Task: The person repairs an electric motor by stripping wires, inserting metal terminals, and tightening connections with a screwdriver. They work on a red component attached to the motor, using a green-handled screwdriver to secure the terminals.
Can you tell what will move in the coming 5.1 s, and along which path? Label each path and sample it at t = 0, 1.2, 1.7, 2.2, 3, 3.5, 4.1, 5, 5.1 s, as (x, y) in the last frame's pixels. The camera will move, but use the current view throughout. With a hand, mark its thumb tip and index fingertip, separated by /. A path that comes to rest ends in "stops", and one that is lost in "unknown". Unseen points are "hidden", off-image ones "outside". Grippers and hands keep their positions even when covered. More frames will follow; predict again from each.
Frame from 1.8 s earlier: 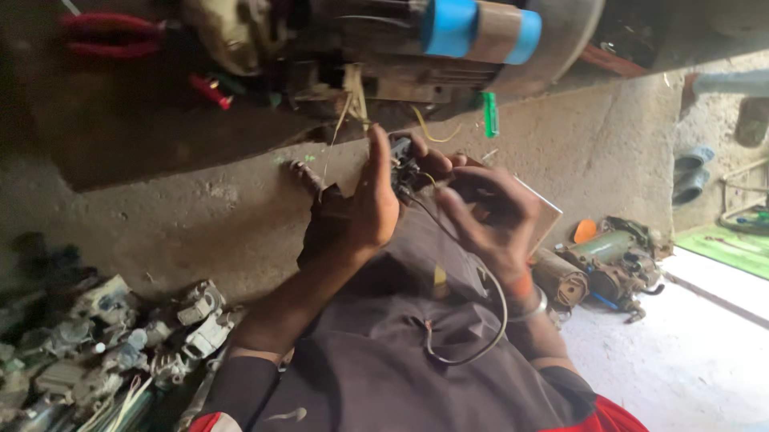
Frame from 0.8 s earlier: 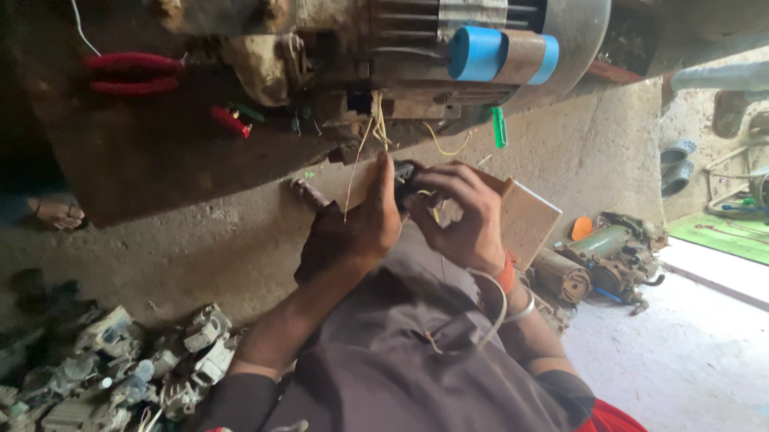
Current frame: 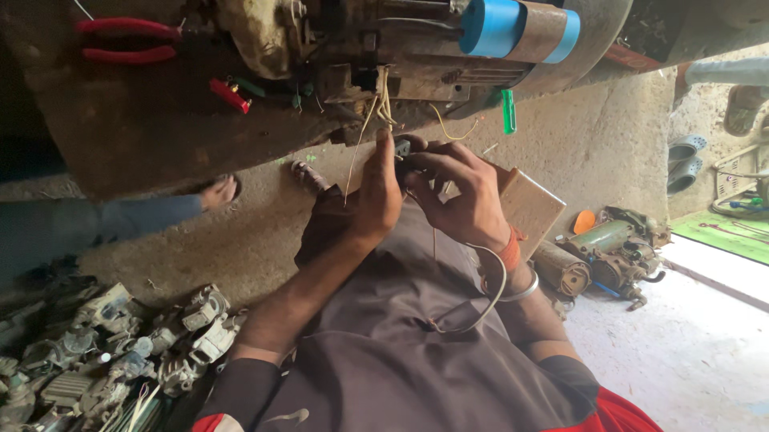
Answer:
black rotary switch with wires: (406, 156) (405, 160) (403, 164) (407, 165) (398, 166) (399, 169) (336, 195) (161, 190) (160, 173)
left hand: (381, 139)/(418, 151) (388, 149)/(405, 139) (382, 141)/(416, 157) (387, 139)/(414, 161) (378, 139)/(412, 154) (379, 139)/(413, 158) (305, 179)/(332, 176) (167, 167)/(162, 177) (166, 152)/(159, 166)
right hand: (412, 180)/(412, 161) (404, 182)/(398, 168) (398, 171)/(403, 166) (404, 178)/(403, 164) (395, 184)/(388, 169) (393, 185)/(390, 174) (337, 187)/(331, 179) (236, 127)/(214, 121) (231, 128)/(211, 122)

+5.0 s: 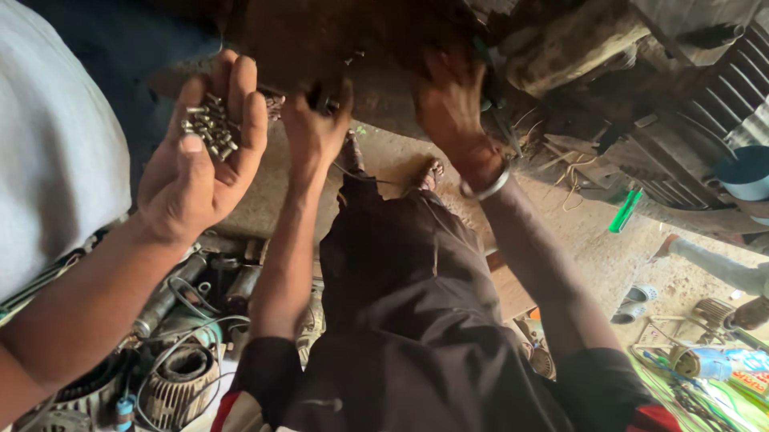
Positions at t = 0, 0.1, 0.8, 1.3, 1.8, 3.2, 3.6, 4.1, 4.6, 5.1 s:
black rotary switch with wires: (324, 98) (331, 82) (341, 155) (357, 204) (366, 217) (327, 115) (349, 156) (348, 141) (352, 61) (339, 70)
small metal screw: (348, 61) (348, 61) (369, 134) (394, 181) (403, 184) (358, 86) (386, 127) (375, 108) hidden hidden
left hand: (348, 83)/(332, 87) (353, 68)/(333, 74) (364, 155)/(360, 138) (381, 190)/(386, 187) (400, 201)/(399, 199) (351, 95)/(350, 97) (381, 137)/(380, 136) (374, 120)/(374, 120) (362, 63)/(345, 52) (349, 54)/(339, 56)
right hand: (422, 89)/(410, 71) (413, 85)/(403, 68) (414, 146)/(412, 146) (405, 191)/(410, 180) (410, 193)/(418, 189) (418, 129)/(423, 121) (397, 140)/(402, 130) (407, 127)/(407, 121) (415, 103)/(416, 93) (415, 98)/(415, 89)

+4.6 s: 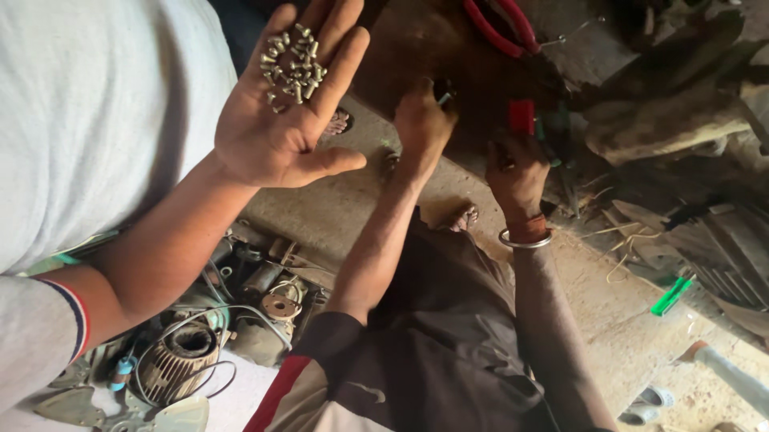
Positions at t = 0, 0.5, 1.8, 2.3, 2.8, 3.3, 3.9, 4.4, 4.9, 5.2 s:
black rotary switch with wires: (442, 95) (433, 99) (414, 177) (478, 210) (495, 233) (487, 243) (489, 246) (484, 244) (479, 240) (486, 239)
left hand: (450, 98)/(438, 86) (446, 87)/(436, 87) (396, 145)/(420, 163) (449, 164)/(498, 197) (479, 188)/(500, 222) (470, 199)/(490, 225) (475, 205)/(491, 236) (469, 206)/(487, 235) (464, 208)/(479, 238) (475, 207)/(484, 239)
right hand: (491, 143)/(496, 135) (492, 138)/(494, 132) (446, 185)/(442, 173) (509, 241)/(521, 235) (494, 268)/(501, 250) (490, 276)/(492, 260) (487, 285)/(497, 269) (483, 287)/(491, 269) (479, 288)/(486, 273) (479, 270)/(489, 262)

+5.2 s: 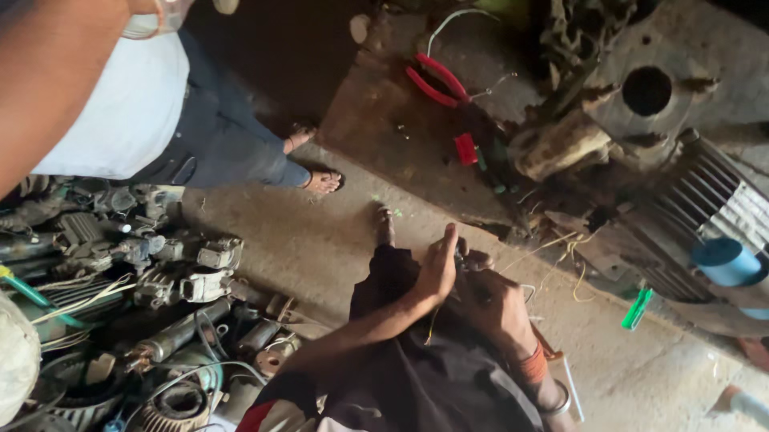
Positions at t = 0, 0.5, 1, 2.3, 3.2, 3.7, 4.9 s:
black rotary switch with wires: (461, 256) (463, 255) (465, 249) (460, 224) (455, 235) (448, 245) (446, 233)
left hand: (448, 228)/(462, 257) (450, 228)/(466, 258) (451, 218)/(467, 247) (444, 186)/(465, 211) (443, 201)/(463, 223) (448, 207)/(453, 238) (435, 198)/(453, 225)
right hand: (458, 286)/(467, 277) (454, 294)/(461, 271) (457, 288)/(462, 270) (465, 255)/(466, 242) (472, 265)/(473, 253) (471, 286)/(473, 274) (455, 301)/(463, 282)

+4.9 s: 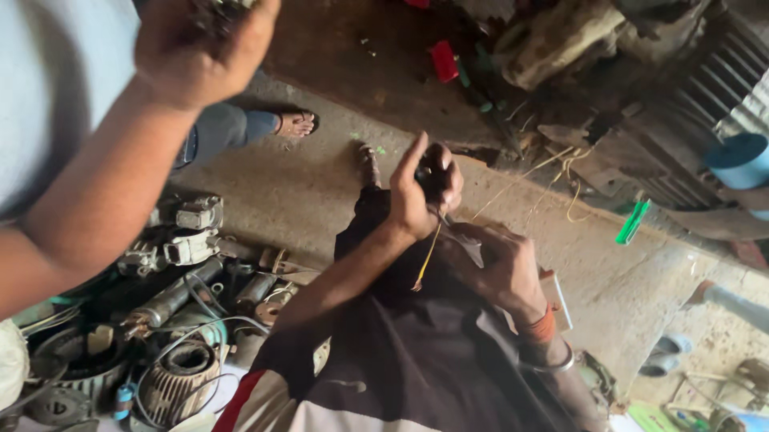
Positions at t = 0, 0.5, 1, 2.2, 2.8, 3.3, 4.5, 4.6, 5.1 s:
black rotary switch with wires: (434, 174) (433, 200) (434, 193) (470, 73) (471, 37) stops
left hand: (420, 134)/(441, 164) (429, 162)/(445, 186) (348, 42)/(379, 39) (320, 69)/(350, 64) (332, 102)/(333, 78) (321, 101)/(312, 89) (261, 99)/(247, 80) (286, 57)/(301, 34) (278, 27)/(314, 25)
right hand: (448, 248)/(456, 227) (440, 229)/(444, 209) (447, 226)/(451, 209) (480, 90)/(489, 76) (481, 98)/(487, 83) (473, 98)/(480, 87) (493, 79)/(484, 67) (478, 78)/(471, 67) (374, 109)/(372, 104)

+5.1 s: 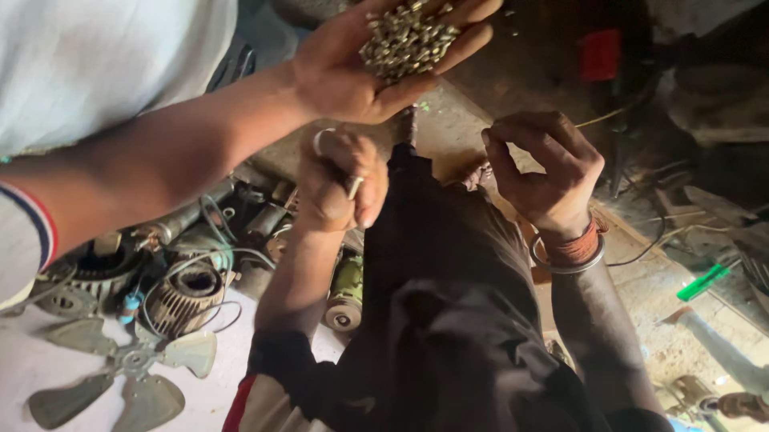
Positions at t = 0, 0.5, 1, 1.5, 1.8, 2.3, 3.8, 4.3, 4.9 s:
small metal screw: (356, 187) (361, 176) (401, 171) (386, 109) (382, 105) hidden hidden hidden hidden
left hand: outside outside/(444, 4) (431, 36)/(425, 37) outside/(455, 17) (449, 6)/(452, 25) (447, 13)/(484, 11) outside/(534, 3) (494, 33)/(534, 48) (505, 39)/(547, 43)
right hand: (494, 130)/(499, 127) (481, 152)/(486, 146) (477, 160)/(482, 152) (493, 144)/(500, 135) (492, 94)/(496, 79) (480, 62)/(481, 42) (461, 136)/(439, 85) (488, 118)/(471, 73) (496, 145)/(480, 94)

